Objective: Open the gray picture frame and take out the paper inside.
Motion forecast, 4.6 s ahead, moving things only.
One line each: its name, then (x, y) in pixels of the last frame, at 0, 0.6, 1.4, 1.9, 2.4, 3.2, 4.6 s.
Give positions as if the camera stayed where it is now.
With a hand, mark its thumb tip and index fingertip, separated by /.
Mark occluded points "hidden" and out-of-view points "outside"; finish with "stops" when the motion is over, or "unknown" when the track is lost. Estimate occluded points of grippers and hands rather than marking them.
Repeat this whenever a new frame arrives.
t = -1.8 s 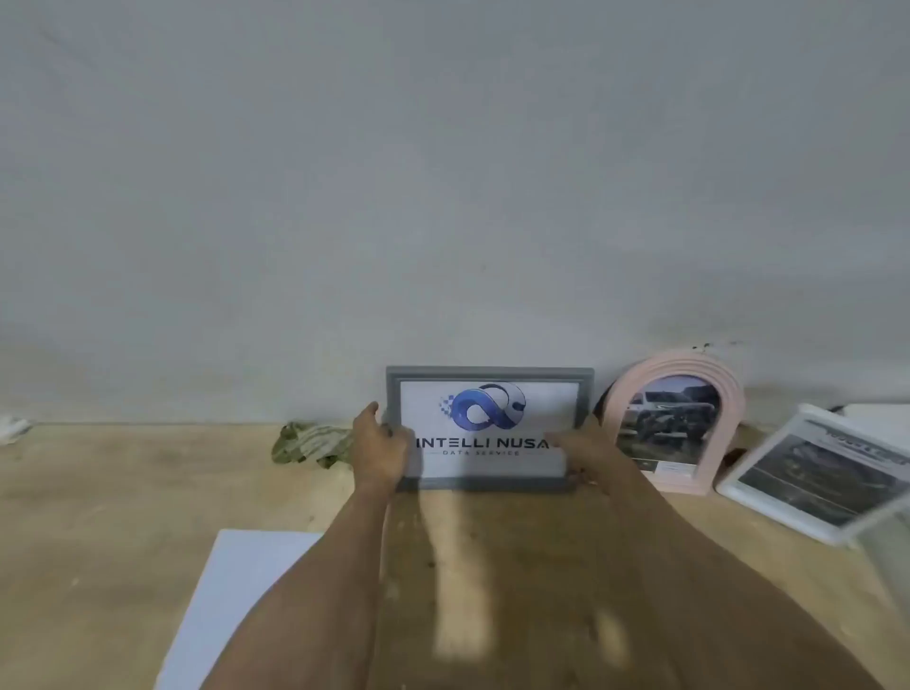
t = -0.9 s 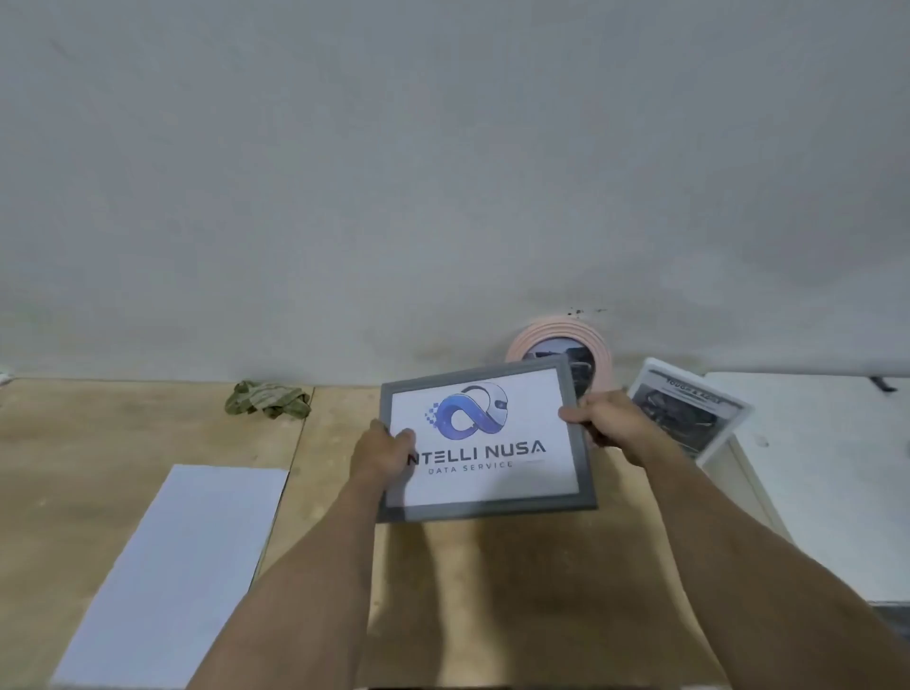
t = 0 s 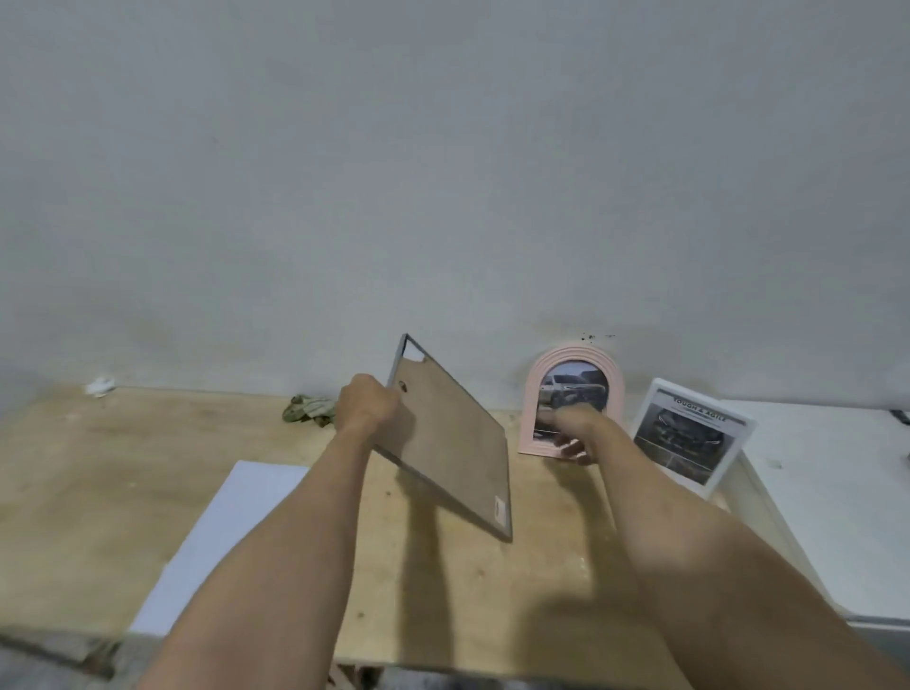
gray picture frame: (445, 432) (453, 547) (442, 574) stops
brown backing board: (448, 434) (435, 531) (439, 542) (445, 536) (475, 510) (685, 569) (638, 565)
white paper with blue logo: hidden hidden hidden hidden (448, 583) (448, 583) (447, 555)
left hand: (391, 393)/(382, 403) (354, 535)/(360, 545) (408, 511)/(397, 506) (409, 479)/(394, 495) (426, 458)/(416, 488) (565, 579)/(565, 573) (369, 536)/(370, 538)
right hand: (541, 416)/(550, 426) (539, 556)/(535, 568) (490, 637)/(540, 583) (491, 633)/(541, 574) (577, 543)/(572, 541) (775, 618)/(764, 607) (519, 570)/(527, 568)

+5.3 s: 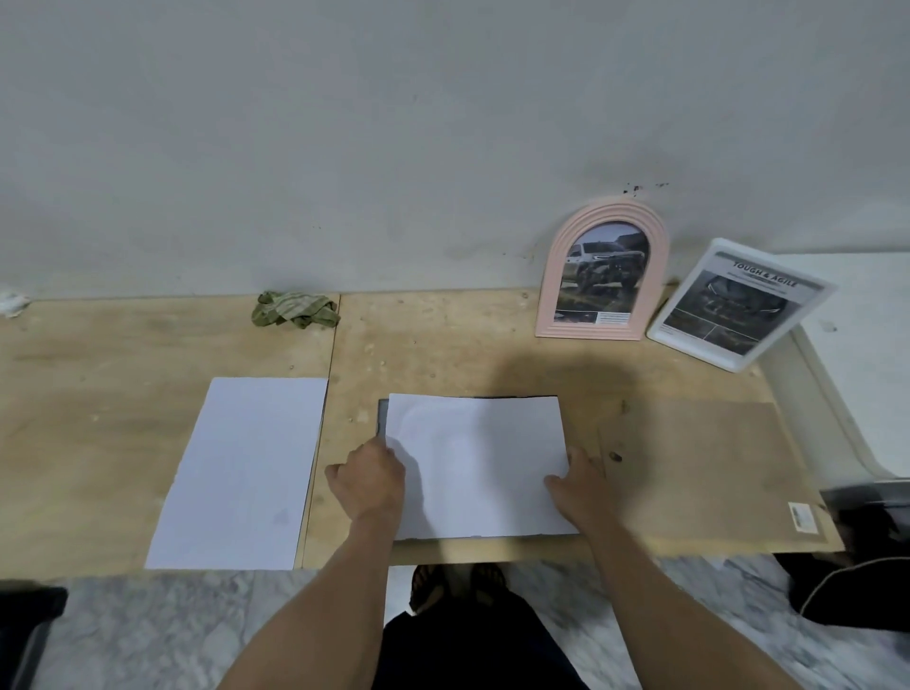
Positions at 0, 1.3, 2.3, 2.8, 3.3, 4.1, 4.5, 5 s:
white paper with blue logo: (478, 465) (121, 469) (110, 463) stops
paper with dark logo print and white back: (242, 468) (242, 468) (238, 475) (239, 486) (248, 482) (480, 475) (476, 458) (475, 464)
left hand: (374, 452)/(383, 458) outside (157, 553)/(163, 579) (176, 562)/(160, 589) (153, 562)/(152, 570) (385, 445)/(389, 433) (387, 430)/(392, 429) (374, 426)/(384, 435)
right hand: (551, 477)/(558, 458) (170, 401)/(165, 399) (245, 386)/(254, 372) (258, 401)/(272, 387) (292, 391)/(298, 389) (561, 455)/(569, 449) (559, 437)/(559, 427) (553, 423)/(557, 416)

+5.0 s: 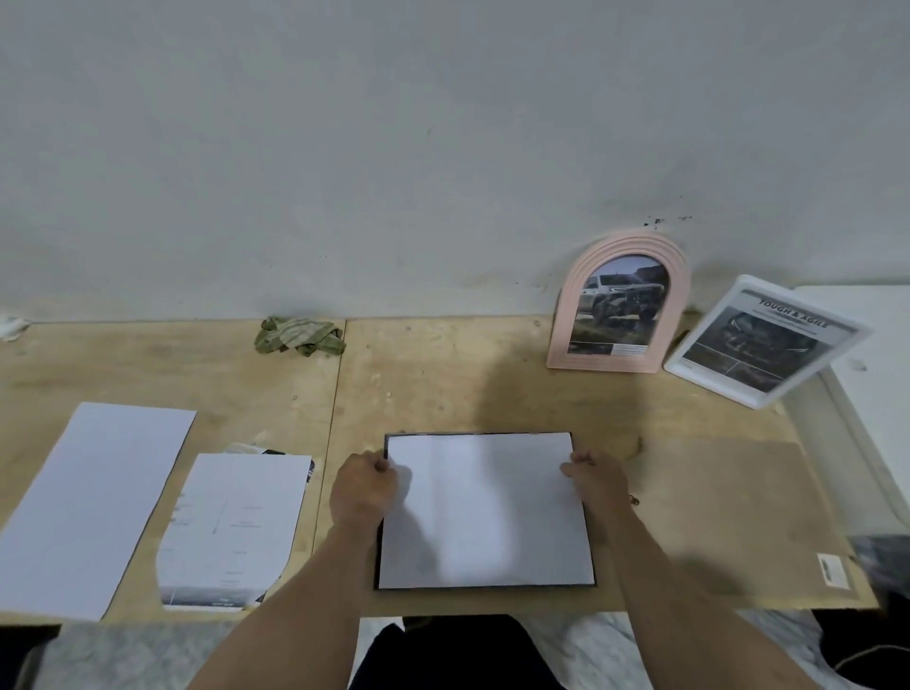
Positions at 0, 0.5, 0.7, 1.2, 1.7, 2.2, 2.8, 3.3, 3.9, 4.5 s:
gray picture frame: (483, 508) (483, 508) (483, 508) (483, 508) (483, 508) (483, 508) (483, 508) (482, 503) (476, 483) (478, 480)
brown backing board: (738, 515) (738, 515) (738, 515) (758, 516) (590, 474) (486, 513) (477, 513) (482, 513) (478, 497) (481, 495)
paper with dark logo print and white back: (483, 508) (481, 520) (481, 520) (481, 520) (481, 520) (481, 520) (481, 520) (393, 453) (396, 435) (403, 429)
left hand: (379, 467)/(389, 476) (527, 474)/(533, 488) (619, 496)/(612, 506) (638, 488)/(622, 509) (463, 477)/(474, 490) (376, 510)/(389, 521) (381, 521)/(383, 515) (384, 521)/(384, 512) (389, 508)/(391, 501) (398, 524)/(396, 493)
right hand: (566, 468)/(570, 458) (662, 510)/(656, 514) (769, 532)/(764, 533) (853, 541)/(842, 545) (690, 496)/(681, 502) (600, 527)/(600, 537) (590, 521)/(581, 531) (580, 511)/(577, 517) (548, 548)/(554, 515) (554, 560)/(560, 521)

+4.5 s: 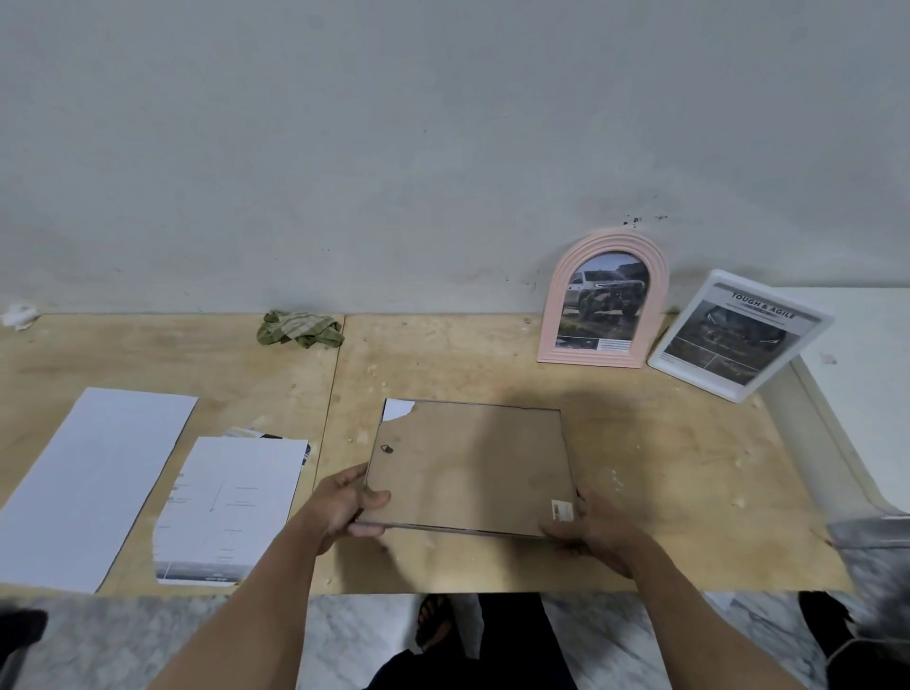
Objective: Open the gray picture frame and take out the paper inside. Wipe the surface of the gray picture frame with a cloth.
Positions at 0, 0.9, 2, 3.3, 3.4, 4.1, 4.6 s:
gray picture frame: (469, 467) (475, 362) (308, 450) (236, 455) (235, 450) (217, 377) (287, 339)
brown backing board: (469, 467) (474, 363) hidden hidden hidden hidden hidden
paper with dark logo print and white back: (397, 408) hidden (296, 466) (215, 442) (213, 436) (172, 391) (253, 365)
green cloth: (300, 330) (300, 330) (300, 330) (280, 327) (283, 332) (274, 266) (349, 320)
left hand: (390, 498)/(389, 470) (420, 374)/(408, 367) (161, 510)/(172, 516) (122, 468)/(134, 476) (123, 462)/(134, 470) (43, 383)/(39, 420) (50, 362)/(84, 381)
right hand: (539, 532)/(546, 499) (539, 338)/(550, 373) (418, 354)/(421, 386) (278, 343)/(286, 317) (291, 333)/(291, 318) (322, 294)/(247, 245) (410, 330)/(302, 284)

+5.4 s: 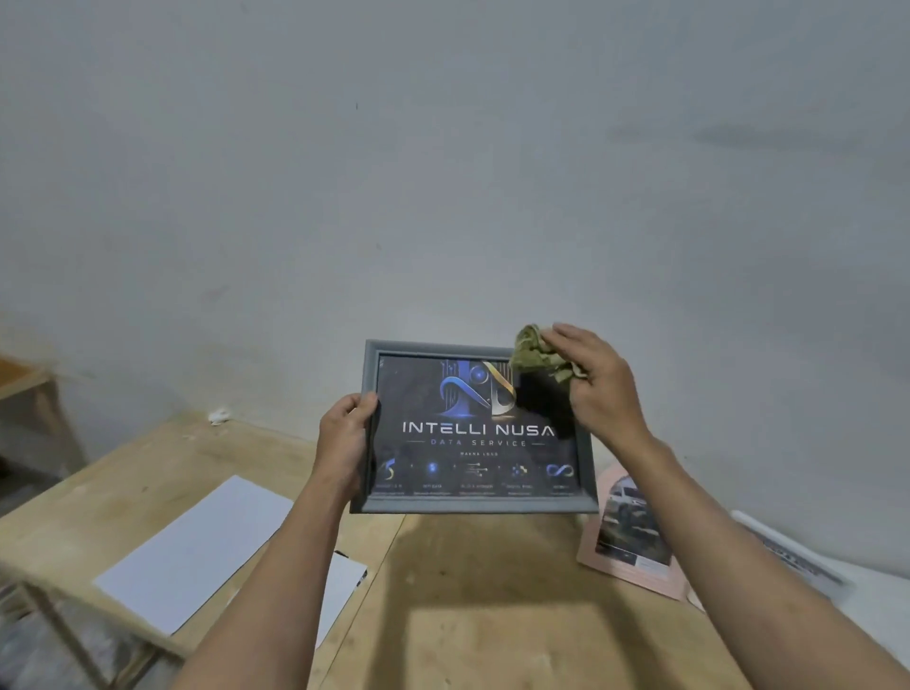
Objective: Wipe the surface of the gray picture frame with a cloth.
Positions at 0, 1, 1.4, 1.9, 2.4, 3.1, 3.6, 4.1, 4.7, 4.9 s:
gray picture frame: (475, 427) (464, 397) (470, 407) (467, 411) (478, 389) (467, 386) (480, 382) (501, 392) (507, 381) (546, 390)
paper with dark logo print and white back: (475, 427) (464, 397) (470, 407) (467, 411) (478, 389) (467, 386) (480, 382) (501, 392) (507, 377) (546, 390)
green cloth: (540, 354) (542, 403) (572, 337) (516, 474) (514, 433) (564, 439) (568, 370) (578, 303) (459, 423) (457, 296)
left hand: (376, 395)/(383, 407) (370, 367)/(378, 381) (372, 373)/(382, 383) (371, 377)/(382, 390) (376, 356)/(386, 368) (375, 353)/(384, 366) (385, 343)/(394, 359) (398, 347)/(410, 362) (398, 348)/(405, 356) (425, 336)/(436, 334)
right hand: (585, 385)/(547, 335) (578, 427)/(536, 398) (600, 359)/(571, 313) (562, 482)/(506, 448) (560, 451)/(505, 414) (603, 445)/(553, 434) (604, 390)/(564, 359) (606, 348)/(587, 291) (494, 416)/(444, 375) (502, 324)/(463, 266)

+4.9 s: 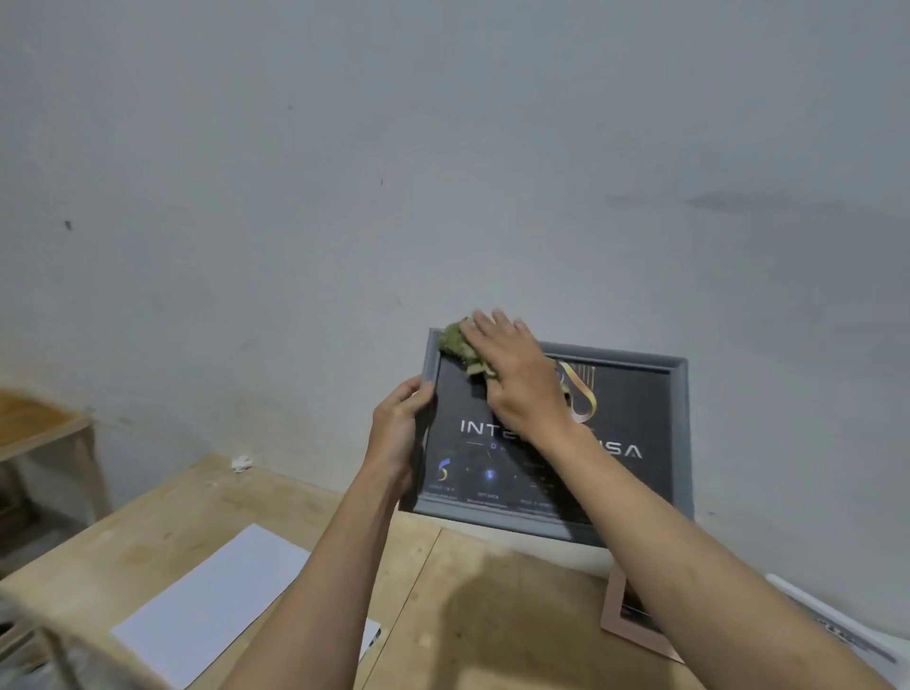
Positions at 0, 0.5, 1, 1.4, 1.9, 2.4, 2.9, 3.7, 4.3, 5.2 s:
gray picture frame: (550, 438) (501, 426) (478, 434) (522, 424) (535, 442) (516, 433) (505, 423) (506, 402) (500, 408) (410, 429)
paper with dark logo print and white back: (550, 438) (501, 426) (478, 434) (515, 424) (535, 442) (516, 433) (505, 423) (506, 402) (500, 408) (410, 429)
green cloth: (464, 349) (423, 497) (557, 490) (500, 395) (464, 311) (404, 459) (432, 442) (582, 332) (419, 496) (380, 410)
left hand: (434, 386)/(445, 385) (391, 393)/(402, 397) (376, 404)/(388, 407) (412, 384)/(423, 387) (417, 395)/(427, 401) (395, 376)/(417, 389) (383, 387)/(406, 405) (381, 354)/(402, 383) (384, 378)/(395, 406) (289, 394)/(313, 419)
right hand: (506, 375)/(469, 322) (456, 507)/(403, 481) (608, 506)/(557, 469) (547, 416)/(505, 383) (512, 349)/(478, 303) (433, 478)/(386, 451) (480, 441)/(435, 403) (620, 376)/(591, 327) (445, 529)/(404, 490) (411, 415)/(374, 379)

